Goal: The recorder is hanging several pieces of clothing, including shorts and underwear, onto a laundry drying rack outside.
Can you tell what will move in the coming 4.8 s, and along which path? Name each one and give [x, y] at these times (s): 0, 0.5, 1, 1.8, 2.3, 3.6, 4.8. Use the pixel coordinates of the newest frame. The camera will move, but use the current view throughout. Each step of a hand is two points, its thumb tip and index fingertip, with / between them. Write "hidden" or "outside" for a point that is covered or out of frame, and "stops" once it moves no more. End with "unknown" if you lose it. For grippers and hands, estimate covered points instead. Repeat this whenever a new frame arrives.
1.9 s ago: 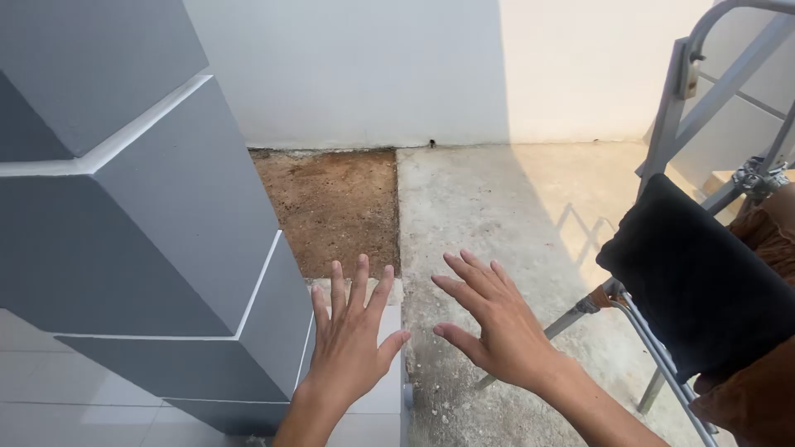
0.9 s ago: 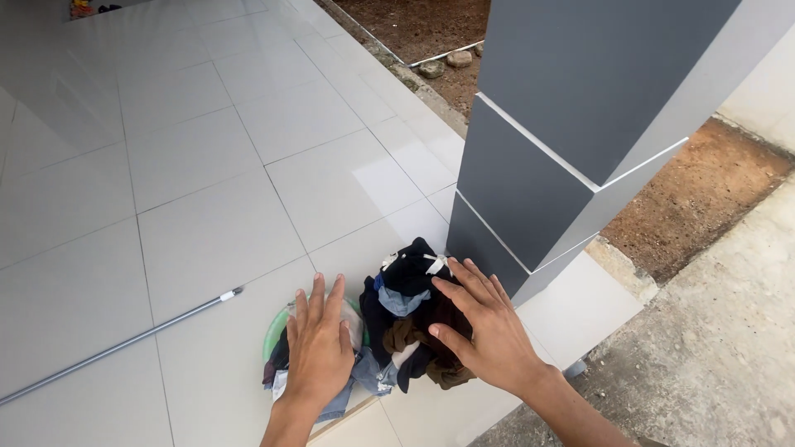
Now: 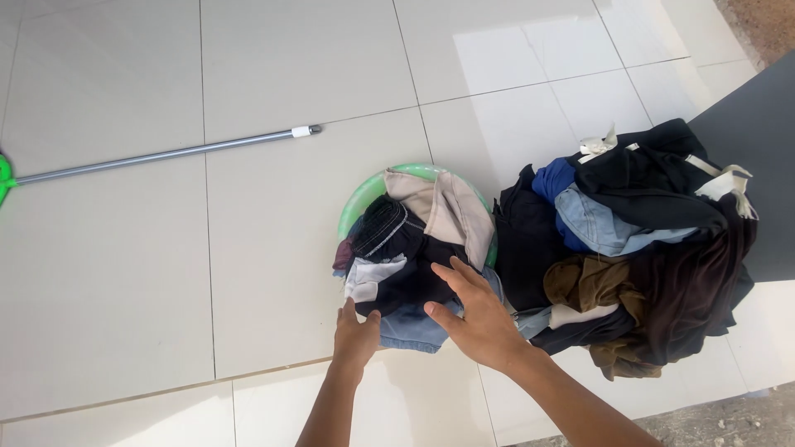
black shorts with white pocket linings: [397, 257] [405, 243] [418, 247] [554, 315] hidden hidden hidden
left hand: [376, 312]/[348, 298] [382, 280]/[372, 295] [475, 310]/[473, 305] [419, 326]/[402, 316] unknown
right hand: [428, 309]/[434, 262] [421, 295]/[429, 263] [456, 243]/[448, 265] [620, 233]/[571, 236] unknown

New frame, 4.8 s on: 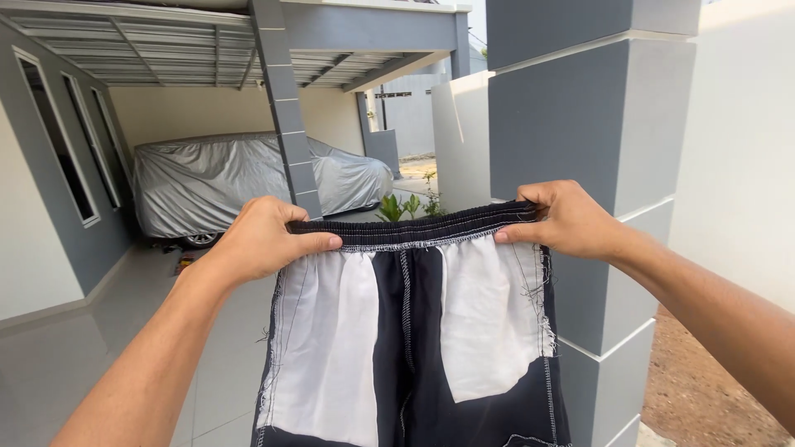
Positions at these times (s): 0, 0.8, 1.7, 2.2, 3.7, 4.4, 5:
black shorts with white pocket linings: [410, 333] [665, 325] outside hidden hidden hidden hidden
left hand: [336, 245]/[309, 245] [608, 208]/[600, 195] outside unknown
right hand: [499, 238]/[532, 232] [742, 216]/[738, 196] outside outside unknown

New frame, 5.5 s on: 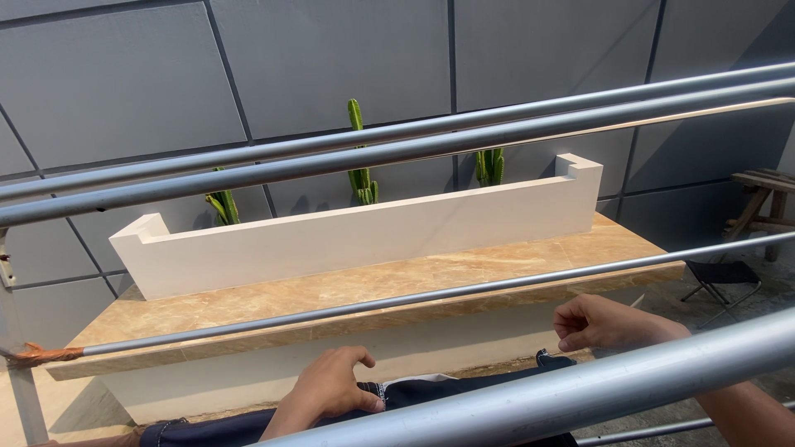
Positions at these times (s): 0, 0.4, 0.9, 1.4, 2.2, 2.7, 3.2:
black shorts with white pocket linings: [453, 387] [502, 424] [496, 414] [505, 433] [494, 421] [491, 430] [497, 438]
left hand: [380, 413]/[368, 367] [381, 391]/[370, 357] [363, 353]/[355, 333] [392, 398]/[387, 380] [399, 392]/[387, 378] [408, 409]/[398, 385] [414, 405]/[402, 402]
right hand: [559, 354]/[569, 350] [558, 364]/[570, 372] [564, 320]/[572, 326] [565, 362]/[569, 350] [567, 375]/[572, 370] [558, 360]/[559, 352] [534, 370]/[550, 365]

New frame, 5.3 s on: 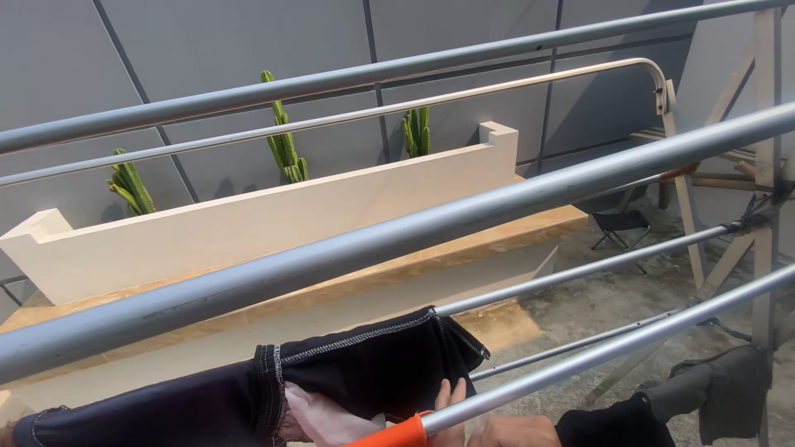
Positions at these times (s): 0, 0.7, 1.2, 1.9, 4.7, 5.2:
black shorts with white pocket linings: [366, 372] [375, 369] [371, 368] [372, 372] [384, 365] [382, 367]
left hand: [472, 414]/[448, 374] [435, 352]/[426, 351] [442, 351]/[432, 366] [449, 360]/[448, 363] unknown
right hand: [476, 438]/outside [465, 370]/[457, 356] [451, 371]/[456, 358] [454, 373]/[454, 356] [487, 366]/[482, 351] [490, 361]/[486, 355]

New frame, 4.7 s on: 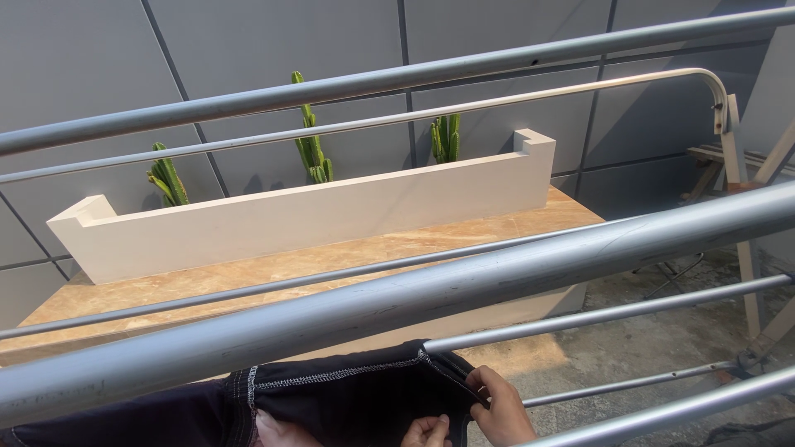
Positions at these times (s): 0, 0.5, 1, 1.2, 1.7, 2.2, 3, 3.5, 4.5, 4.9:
black shorts with white pocket linings: [348, 397] [340, 407] [336, 427] [331, 429] [337, 432] [338, 427] outside outside outside hidden
right hand: [472, 406]/[468, 388] [476, 401]/[473, 393] [445, 411]/[442, 399] [447, 417]/[447, 409] [462, 419]/[467, 416] [466, 413]/[469, 407] outside/[446, 346] outside/[452, 364] outside unknown

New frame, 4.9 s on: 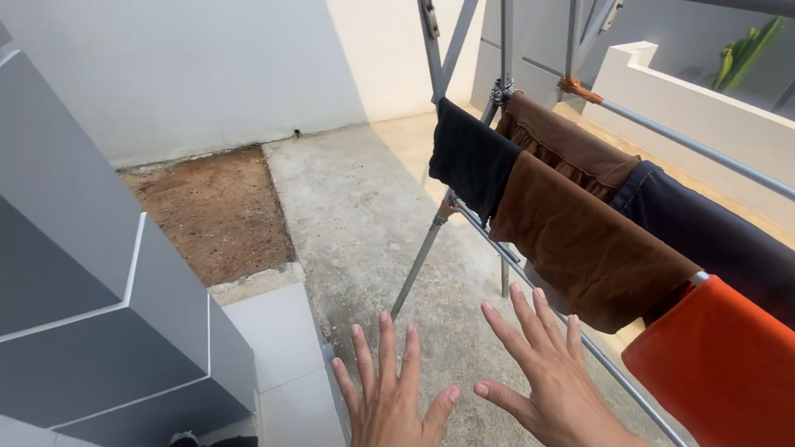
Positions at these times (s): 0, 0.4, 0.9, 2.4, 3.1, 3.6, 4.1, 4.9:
beige elastic-waist shorts: hidden outside outside outside outside outside outside [515, 404]
left hand: [457, 383]/[410, 329] [324, 435]/[246, 409] outside outside outside outside outside [495, 413]/[487, 400]
right hand: [476, 393]/[478, 305] [344, 422]/[329, 333] outside outside outside outside outside/[335, 439] [540, 406]/[540, 406]

